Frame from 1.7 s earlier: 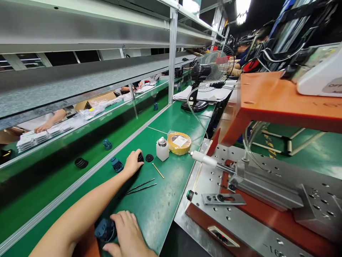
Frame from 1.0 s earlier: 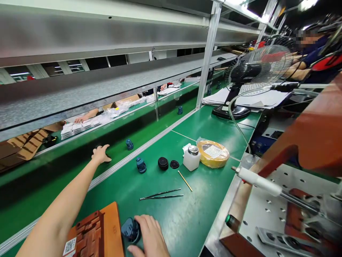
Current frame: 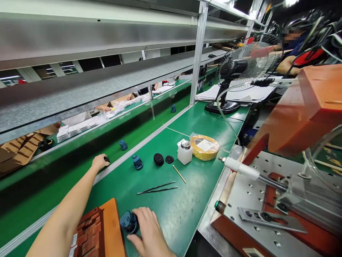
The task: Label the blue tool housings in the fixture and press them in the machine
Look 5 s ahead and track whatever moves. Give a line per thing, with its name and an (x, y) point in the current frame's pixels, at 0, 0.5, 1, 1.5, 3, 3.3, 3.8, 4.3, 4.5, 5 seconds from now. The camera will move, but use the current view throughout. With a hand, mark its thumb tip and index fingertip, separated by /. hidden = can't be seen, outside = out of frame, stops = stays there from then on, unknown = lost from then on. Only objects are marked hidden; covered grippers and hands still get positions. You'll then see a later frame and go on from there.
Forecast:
blue tool housing: (123, 145) (123, 145) (123, 145) (123, 145) hidden (97, 171) (60, 251) outside outside outside
thick black round cap: (106, 159) (112, 154) (152, 163) hidden (155, 164) stops
thin black disc: (169, 159) (169, 159) (169, 159) (168, 159) hidden hidden (87, 232) outside outside hidden
left hand: (110, 160)/(108, 158) (117, 159)/(115, 154) (155, 165)/(153, 160) (158, 165)/(155, 160) unknown
right hand: (132, 237)/(131, 215) (120, 254)/(133, 204) (172, 162)/(167, 156) (166, 160)/(169, 155) (154, 164)/(155, 159) (151, 164)/(153, 159) (86, 248)/(81, 222) outside outside unknown

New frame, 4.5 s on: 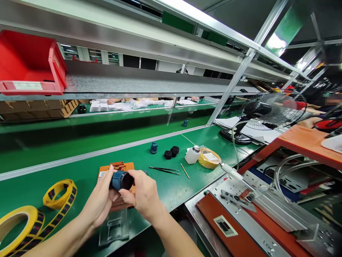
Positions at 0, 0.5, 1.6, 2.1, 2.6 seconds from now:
blue tool housing: (144, 177) (144, 177) (144, 177) (199, 204) outside
blue tool housing: (119, 181) (106, 207) (117, 172) stops
left hand: (115, 169)/(120, 170) (110, 184)/(109, 172) (153, 182)/(144, 162) unknown
right hand: (121, 192)/(128, 173) (103, 229)/(101, 183) (209, 233)/(202, 221) outside outside

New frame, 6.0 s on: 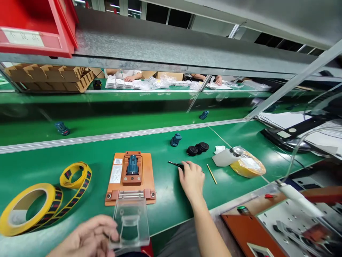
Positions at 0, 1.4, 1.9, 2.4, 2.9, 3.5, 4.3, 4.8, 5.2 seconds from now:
black tweezers: (178, 166) (200, 171) (195, 168) (120, 152) (91, 154) (146, 147) (149, 147) stops
yellow roll of labels: (31, 208) (39, 202) (47, 201) (36, 210) (31, 215) (33, 205) (40, 203) stops
right hand: (179, 165)/(178, 162) (188, 171)/(188, 172) (187, 168)/(187, 165) (112, 158)/(117, 154) (85, 162)/(94, 158) (139, 151)/(143, 151) (142, 152)/(145, 152) stops

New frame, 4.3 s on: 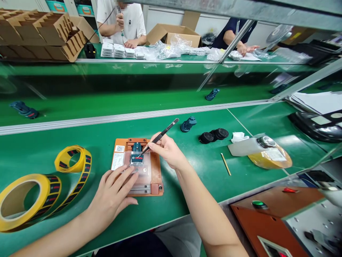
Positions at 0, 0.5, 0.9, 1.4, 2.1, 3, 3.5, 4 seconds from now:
blue tool housing: (137, 153) (137, 153) (137, 153) (137, 153) (137, 153) (138, 156) (144, 164) (136, 168)
black tweezers: (159, 137) (159, 138) (159, 138) (180, 153) (184, 163) stops
clear hinged fixture lid: (138, 170) (138, 170) (138, 170) (136, 194) (137, 215) (137, 198) stops
left hand: (135, 195)/(138, 174) (136, 195)/(139, 172) (138, 194)/(141, 167) (132, 195)/(137, 194) (137, 231)/(147, 228) (137, 143)/(139, 134) (141, 151)/(143, 139) (144, 150)/(140, 155)
right hand: (148, 143)/(152, 142) (148, 144)/(151, 142) (148, 144)/(151, 142) (183, 157)/(179, 151) (145, 163)/(136, 158) (136, 173)/(143, 154) (151, 162)/(145, 163) (141, 170)/(140, 173)

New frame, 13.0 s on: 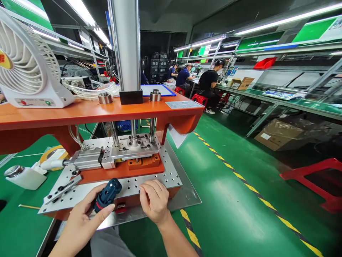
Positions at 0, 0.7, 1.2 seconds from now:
left hand: (112, 201)/(109, 187) (111, 205)/(108, 188) (113, 200)/(114, 182)
right hand: (144, 187)/(140, 189) (143, 187)/(139, 189) (146, 156)/(143, 150)

